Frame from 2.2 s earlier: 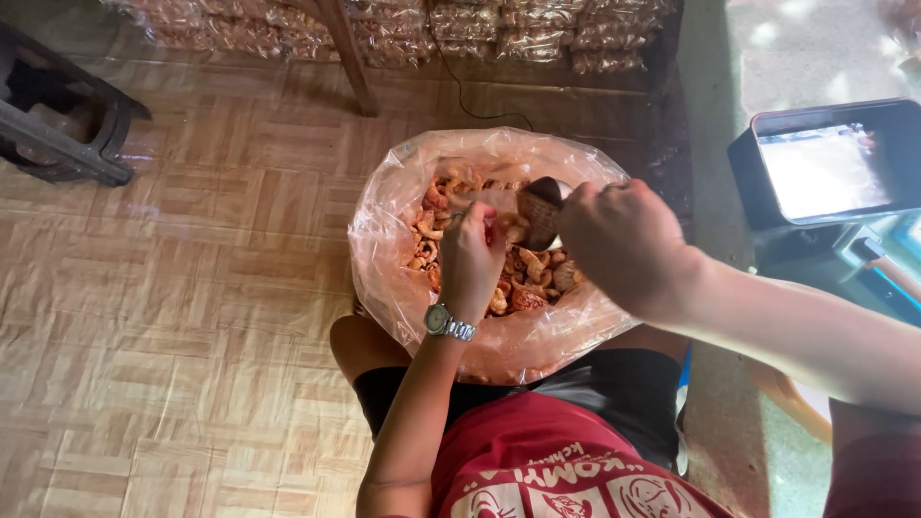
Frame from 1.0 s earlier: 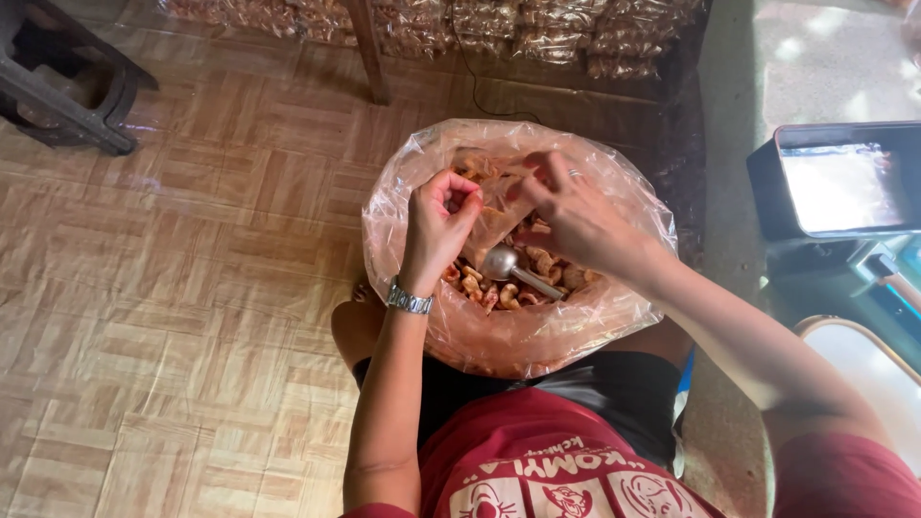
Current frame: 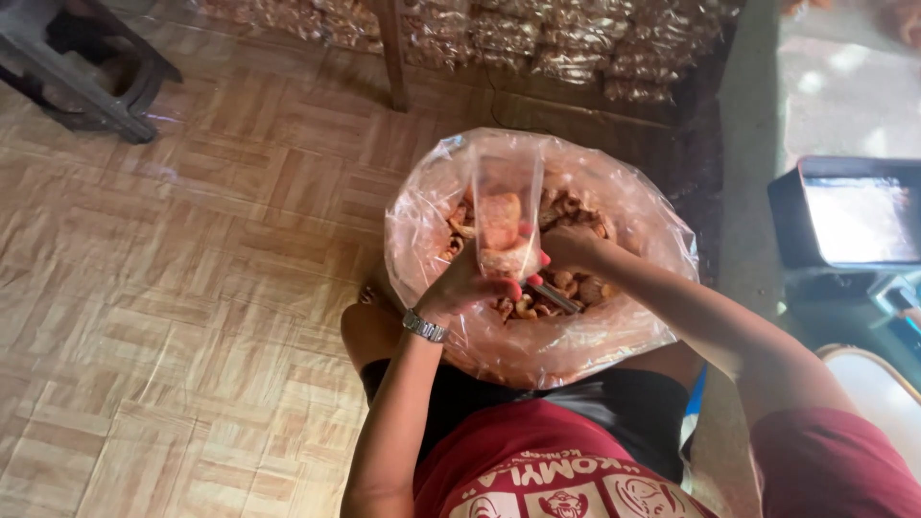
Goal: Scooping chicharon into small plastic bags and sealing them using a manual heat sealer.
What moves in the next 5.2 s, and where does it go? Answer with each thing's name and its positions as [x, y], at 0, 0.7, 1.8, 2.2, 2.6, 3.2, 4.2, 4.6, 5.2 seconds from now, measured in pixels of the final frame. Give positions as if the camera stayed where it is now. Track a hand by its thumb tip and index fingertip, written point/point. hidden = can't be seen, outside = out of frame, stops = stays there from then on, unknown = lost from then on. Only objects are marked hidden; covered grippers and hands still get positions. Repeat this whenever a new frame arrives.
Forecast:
small clear plastic bag: [505, 210] [522, 217] [508, 215] [505, 218] [498, 208] [542, 246] outside outside outside
pale chicharon piece: hidden [561, 200] [511, 219] [503, 230] hidden hidden hidden hidden hidden
thin pale chicharon piece: hidden hidden hidden hidden [576, 146] [566, 257] hidden hidden hidden
left hand: [524, 299]/[534, 234] [525, 277]/[516, 223] [525, 268]/[521, 221] [512, 284]/[495, 251] [505, 275]/[485, 249] [545, 295]/[545, 229] outside outside outside
right hand: [554, 260]/[552, 258] [599, 196]/[578, 190] [563, 240]/[558, 244] [549, 226]/[548, 228] [593, 156]/[587, 138] [559, 229]/[529, 221] [870, 414]/outside outside outside

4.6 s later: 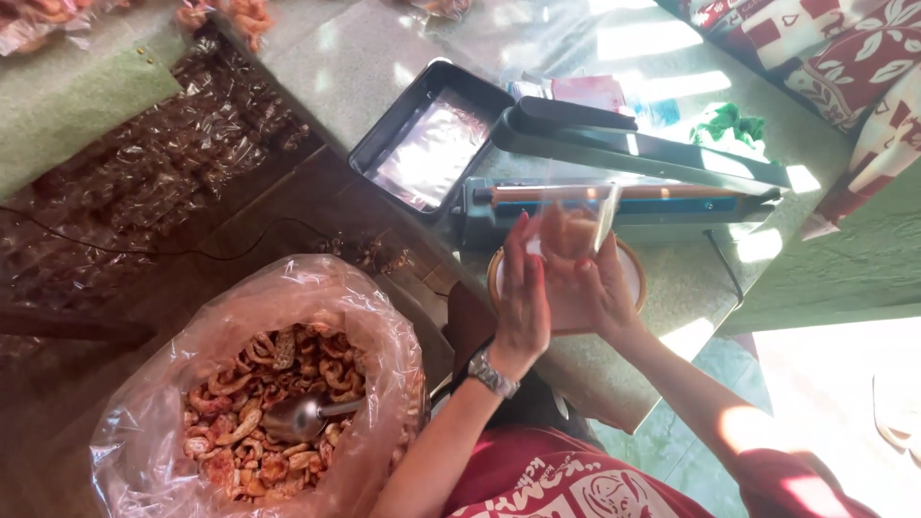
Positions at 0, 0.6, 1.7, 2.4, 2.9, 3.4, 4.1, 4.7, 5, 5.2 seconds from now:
small clear plastic bag: [573, 230] [568, 237] [556, 252] [562, 241] [565, 250] [565, 250] [574, 250] [567, 243] [568, 241] [556, 243]
heat sealer lever arm: [640, 145] [640, 145] [640, 145] [635, 149] [629, 176] [640, 176] [638, 182] [639, 178] [648, 156] [648, 156]
left hand: [532, 256]/[528, 213] [546, 252]/[545, 206] [527, 191]/[503, 196] [519, 186]/[540, 190] [526, 130]/[546, 146] [514, 112]/[512, 154] [530, 129]/[511, 155] [547, 121]/[520, 134] [631, 27]/outside [496, 160]/[426, 110]
right hand: [573, 260]/[585, 206] [608, 235]/[576, 214] [583, 192]/[585, 199] [603, 201]/[600, 197] [514, 114]/[544, 50] [532, 96]/[529, 67] [575, 225]/[561, 239] [571, 225]/[559, 230] [580, 233]/[556, 232] [564, 273]/[554, 231]

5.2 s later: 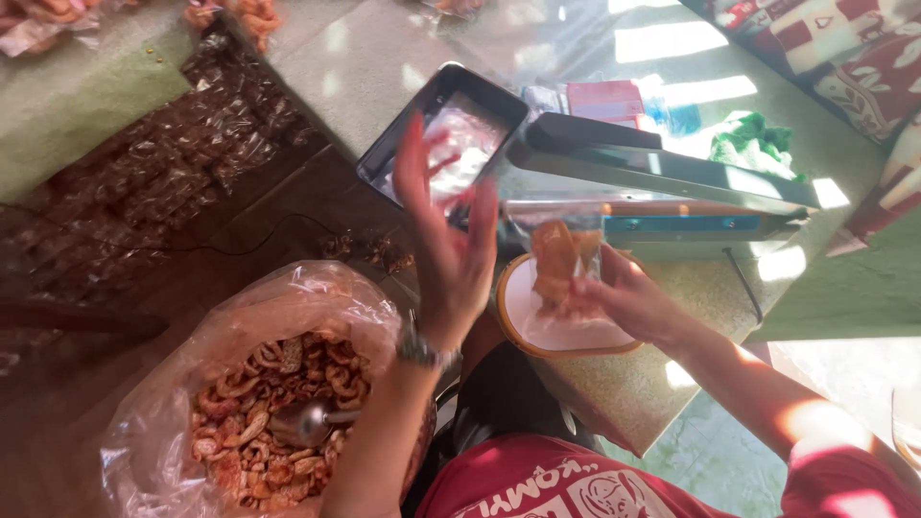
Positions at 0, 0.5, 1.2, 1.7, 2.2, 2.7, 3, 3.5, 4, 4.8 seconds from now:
metal scoop: [305, 422] [305, 422] [305, 422] [305, 422] [305, 422] [305, 422] [305, 422] [299, 413] [296, 402] [343, 392]
small clear plastic bag: [564, 262] [468, 318] hidden hidden hidden hidden hidden hidden hidden hidden
small clear plastic bag: hidden hidden hidden hidden [448, 161] [212, 367] [140, 497] outside outside outside
left hand: [499, 188]/[427, 135] [462, 360]/[449, 290] outside/[127, 443] [272, 431]/[276, 395] [313, 402]/[312, 368] [210, 399]/[211, 382] outside outside outside outside
right hand: [571, 294]/[562, 248] [495, 328]/[486, 282] [279, 195]/[271, 172] [455, 180]/[454, 164] [450, 158]/[451, 164] [259, 374]/[261, 367] [320, 391]/[320, 380] [347, 380]/[345, 370] [333, 355]/[328, 357] [368, 369]/[361, 363]

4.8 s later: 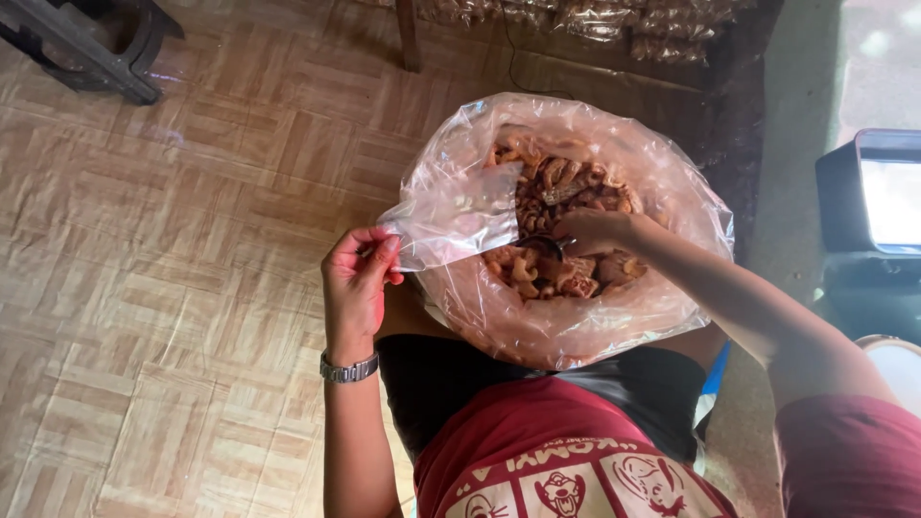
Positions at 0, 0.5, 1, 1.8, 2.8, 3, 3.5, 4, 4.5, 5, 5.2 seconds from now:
metal scoop: [543, 249] [525, 233] [535, 221] [571, 248] [623, 204] [639, 195] [635, 198] [602, 214] [583, 224] [567, 232] [561, 235]
small clear plastic bag: [455, 217] [409, 176] [407, 205] hidden [537, 180] [568, 168] [583, 188] [525, 189] [623, 217] [686, 254] [726, 266]
left hand: [394, 241]/[389, 236] [370, 246]/[370, 243] [400, 224]/[394, 214] [527, 220]/[554, 208] [534, 197]/[544, 196] [567, 188]/[576, 181] [589, 205]/[589, 202] [523, 182]/[523, 181] [601, 204]/[604, 201] [685, 320]/[708, 232] [691, 323]/[721, 280]
right hand: [563, 255]/[557, 245] [561, 244]/[546, 229] [581, 237]/[570, 227] [629, 251]/[612, 244] [694, 237]/[669, 221] [702, 227]/[692, 226] [699, 222]/[700, 218] [679, 234]/[662, 232] [629, 254]/[640, 202] [701, 238]/[709, 237] [782, 230]/[811, 242]

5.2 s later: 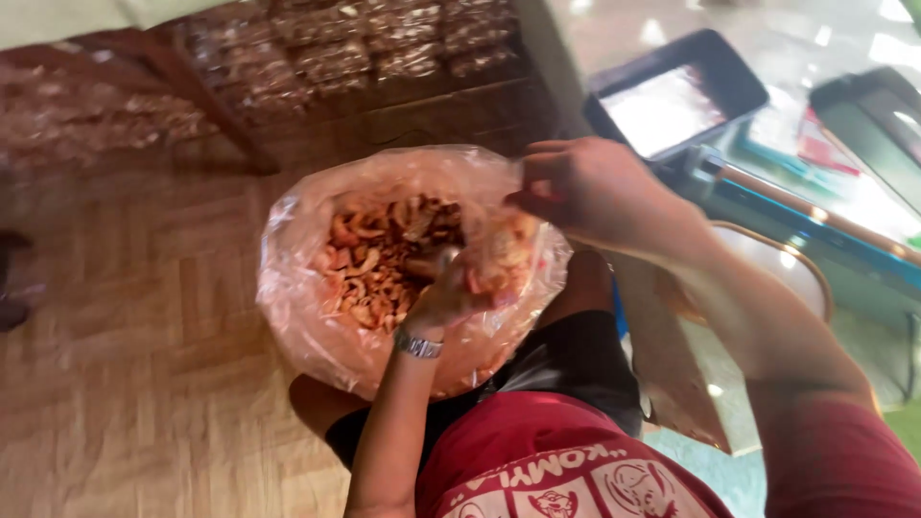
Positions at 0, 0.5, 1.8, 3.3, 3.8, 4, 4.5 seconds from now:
small clear plastic bag: [504, 245] [546, 216] [772, 234] [745, 250] [746, 249] [755, 242] [754, 258]
heat sealer lever arm: [881, 129] [881, 129] [881, 129] [881, 129] [881, 129] outside outside
left hand: [513, 300]/[522, 252] [539, 269]/[552, 234] [778, 229]/[774, 186] [746, 166]/[726, 169] [743, 173]/[755, 189] [790, 149]/[767, 183] [793, 104]/[760, 148]
right hand: [511, 202]/[535, 201] [533, 292]/[586, 166] [856, 259]/[817, 223] [784, 233]/[806, 214] [834, 241]/[821, 219] outside [801, 100]/[831, 65]

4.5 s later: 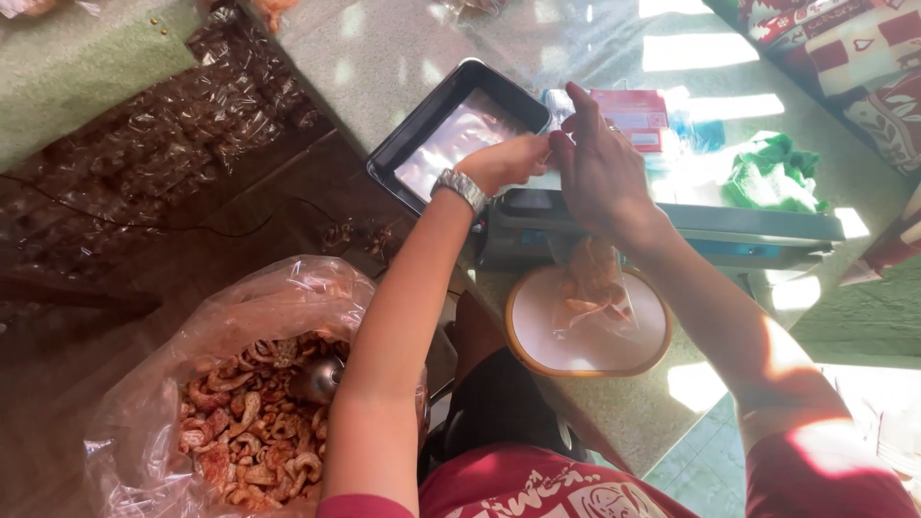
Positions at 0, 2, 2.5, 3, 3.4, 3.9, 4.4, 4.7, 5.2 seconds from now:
small clear plastic bag: [591, 285] [611, 268] [388, 399] outside [275, 516] [269, 498] [290, 407] [259, 470] [279, 443]
right hand: [557, 133]/[570, 87] [610, 262]/[592, 263] [439, 392]/[410, 353] outside/[279, 492] [331, 502]/[317, 472] [322, 482]/[307, 457] [294, 426]/[280, 391] [290, 472]/[262, 433] [287, 461]/[272, 431]

